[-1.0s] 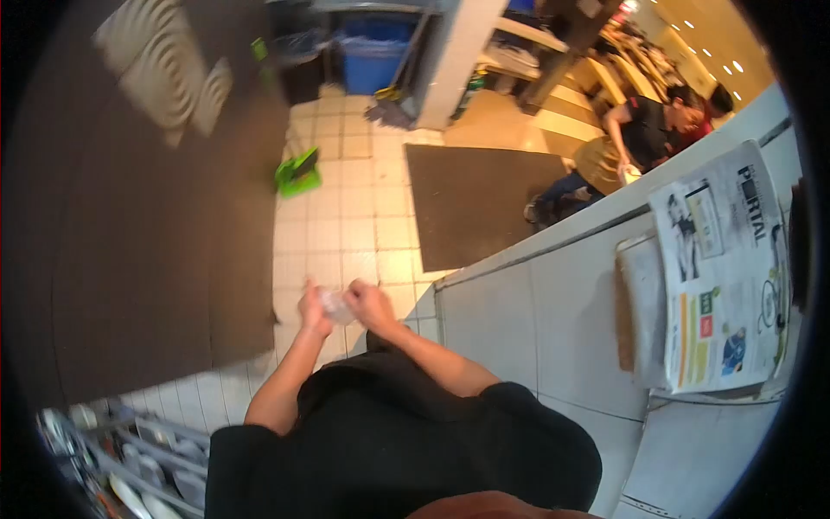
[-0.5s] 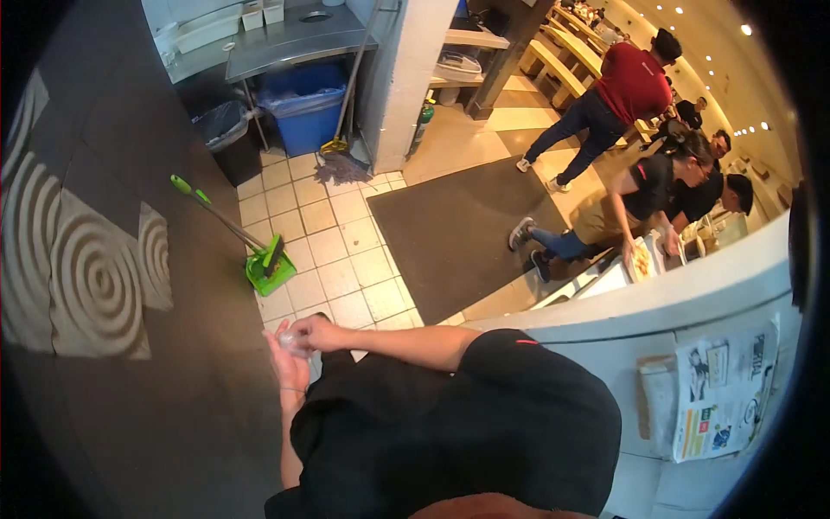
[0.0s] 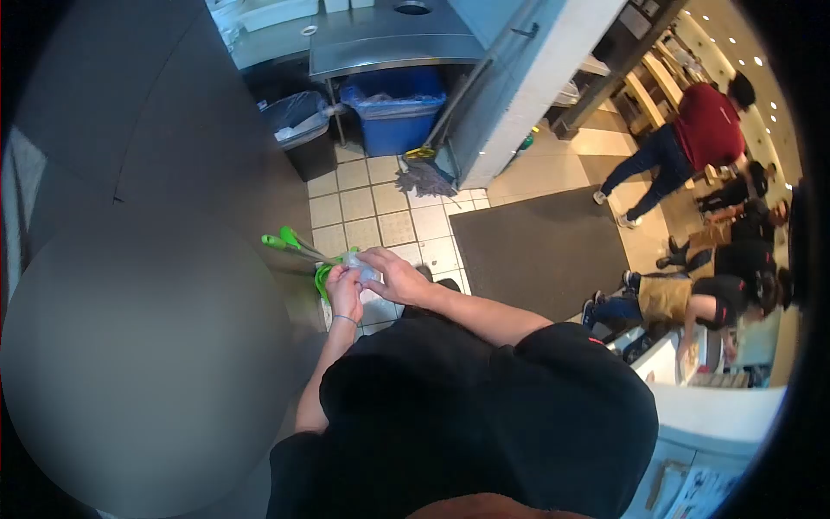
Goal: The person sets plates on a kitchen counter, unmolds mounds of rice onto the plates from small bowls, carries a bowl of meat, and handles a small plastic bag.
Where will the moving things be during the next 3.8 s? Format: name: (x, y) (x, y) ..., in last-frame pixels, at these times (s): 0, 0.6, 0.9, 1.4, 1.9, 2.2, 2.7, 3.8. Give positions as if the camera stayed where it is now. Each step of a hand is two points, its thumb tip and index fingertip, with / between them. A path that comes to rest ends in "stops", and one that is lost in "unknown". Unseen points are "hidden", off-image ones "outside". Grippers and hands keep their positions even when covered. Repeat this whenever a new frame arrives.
small crumpled clear plastic bag: (361, 269) (338, 110) (295, 93) hidden hidden hidden hidden hidden
left hand: (356, 269)/(353, 264) (343, 182)/(342, 183) (343, 199)/(338, 205) (437, 347)/(445, 354) (478, 397)/(481, 394) (482, 396)/(485, 389) (485, 451)/(490, 447) unknown
right hand: (369, 281)/(361, 258) (347, 108)/(340, 107) (307, 91)/(301, 84) (348, 183)/(348, 182) (362, 324)/(360, 324) (359, 397)/(356, 392) (345, 456)/(343, 453) outside

